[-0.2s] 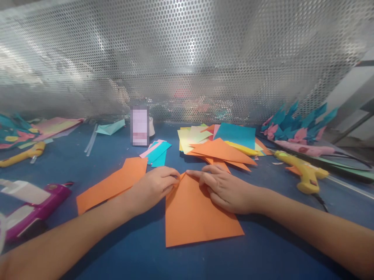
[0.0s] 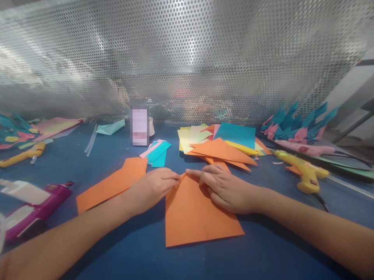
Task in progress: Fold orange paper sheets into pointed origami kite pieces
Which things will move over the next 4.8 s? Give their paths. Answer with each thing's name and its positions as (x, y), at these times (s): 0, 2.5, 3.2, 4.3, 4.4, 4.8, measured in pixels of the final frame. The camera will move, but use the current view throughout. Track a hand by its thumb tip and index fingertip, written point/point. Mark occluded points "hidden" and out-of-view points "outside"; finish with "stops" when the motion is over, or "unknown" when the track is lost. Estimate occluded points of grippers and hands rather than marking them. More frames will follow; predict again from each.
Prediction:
right hand: (212, 189)/(191, 181) (210, 190)/(188, 173) (212, 190)/(195, 184) (212, 189)/(198, 189) stops

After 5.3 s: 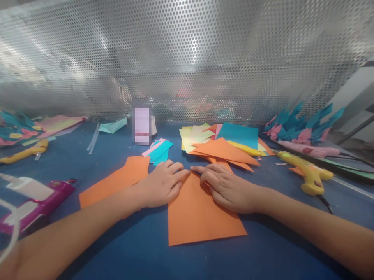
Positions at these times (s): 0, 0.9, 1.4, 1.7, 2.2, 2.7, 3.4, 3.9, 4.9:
orange paper sheet: (200, 210) (199, 209) (200, 209) (200, 209) (200, 210) (200, 210) (206, 202) (199, 175) (185, 181)
left hand: (181, 181)/(192, 175) (168, 182)/(167, 191) (179, 182)/(170, 183) (183, 190)/(181, 190) (182, 187)/(190, 183) (182, 179)/(192, 182) (181, 186)/(186, 185) (188, 186)/(185, 179) (194, 215)/(188, 219)
right hand: (214, 187)/(203, 188) (213, 188)/(191, 173) (215, 188)/(195, 183) (216, 188)/(201, 186) (214, 188)/(201, 187) (208, 185)/(199, 182) (208, 174)/(205, 167) (199, 220)/(191, 199) (206, 190)/(194, 191)

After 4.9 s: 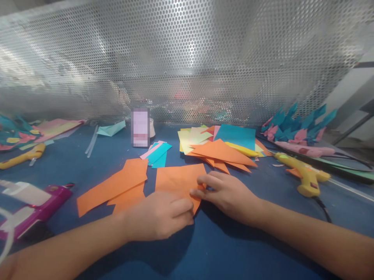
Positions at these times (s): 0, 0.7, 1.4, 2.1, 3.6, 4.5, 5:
orange paper sheet: (182, 184) (184, 186) (190, 178) (194, 186) (188, 201) stops
left hand: (191, 218)/(185, 222) (200, 219)/(199, 217) (199, 215)/(201, 211) (198, 209)/(208, 207) (195, 213)/(189, 182) unknown
right hand: (203, 193)/(192, 194) (207, 173)/(200, 168) (202, 179)/(195, 162) (204, 172)/(199, 160) (201, 192)/(189, 194) (200, 194)/(189, 194) (201, 197)/(189, 195)

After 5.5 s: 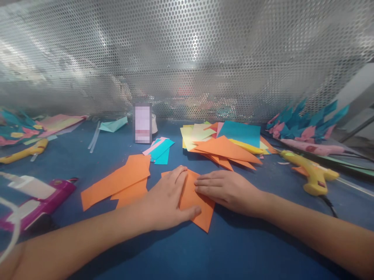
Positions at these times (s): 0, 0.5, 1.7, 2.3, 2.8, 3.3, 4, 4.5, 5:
left hand: (202, 210)/(190, 174) (202, 210)/(194, 179) (202, 210)/(194, 180) (201, 210)/(194, 183) (201, 210)/(193, 184) (200, 211)/(191, 189) (200, 211)/(191, 187) (195, 194)/(186, 172) (173, 174)/(174, 160)
right hand: (205, 194)/(194, 192) (206, 195)/(195, 193) (205, 192)/(195, 192) (202, 188)/(196, 190) (201, 188)/(195, 185) (212, 176)/(210, 183) (216, 169)/(211, 174) (205, 191)/(195, 189) (204, 194)/(192, 188)

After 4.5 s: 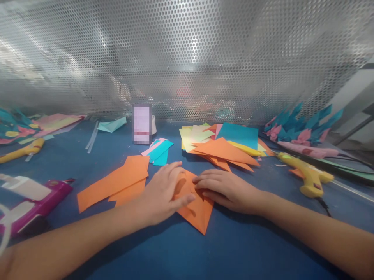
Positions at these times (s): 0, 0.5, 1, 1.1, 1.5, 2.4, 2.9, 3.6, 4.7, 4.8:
orange paper sheet: (191, 193) (188, 198) (191, 200) stops
left hand: (194, 196)/(185, 174) (172, 175)/(174, 162) (187, 188)/(187, 194) (188, 188)/(188, 194) (188, 194)/(192, 198) (188, 198)/(193, 199) (189, 199)/(194, 198) (187, 198)/(193, 198) (181, 203)/(189, 198) (181, 203)/(189, 198)
right hand: (204, 193)/(195, 191) (203, 196)/(191, 190) (203, 197)/(189, 190) (203, 196)/(190, 189) (203, 196)/(189, 190) (203, 198)/(191, 191) (203, 200)/(190, 191) stops

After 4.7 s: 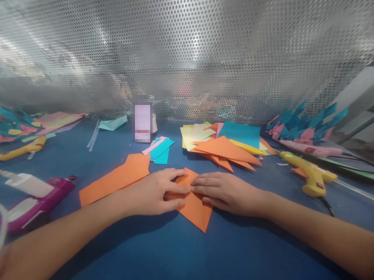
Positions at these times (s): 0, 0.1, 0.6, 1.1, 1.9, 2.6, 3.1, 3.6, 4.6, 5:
orange paper sheet: (191, 199) (190, 199) (189, 198) (189, 198) (188, 199) (189, 199) (189, 199) (189, 198) (199, 198) (199, 197)
left hand: (182, 201)/(190, 196) (182, 201)/(190, 196) (181, 198)/(186, 192) (180, 183)/(186, 176) (173, 189)/(183, 176) (168, 190)/(185, 175) (167, 183)/(176, 188) (164, 183)/(167, 197) (194, 197)/(194, 190) (195, 201)/(196, 181)
right hand: (203, 200)/(190, 194) (202, 200)/(190, 193) (201, 200)/(188, 192) (201, 199)/(188, 192) (201, 199)/(187, 193) (202, 199)/(188, 192) (201, 199)/(188, 192) (201, 199)/(189, 191) (209, 174)/(202, 175) (208, 169)/(202, 166)

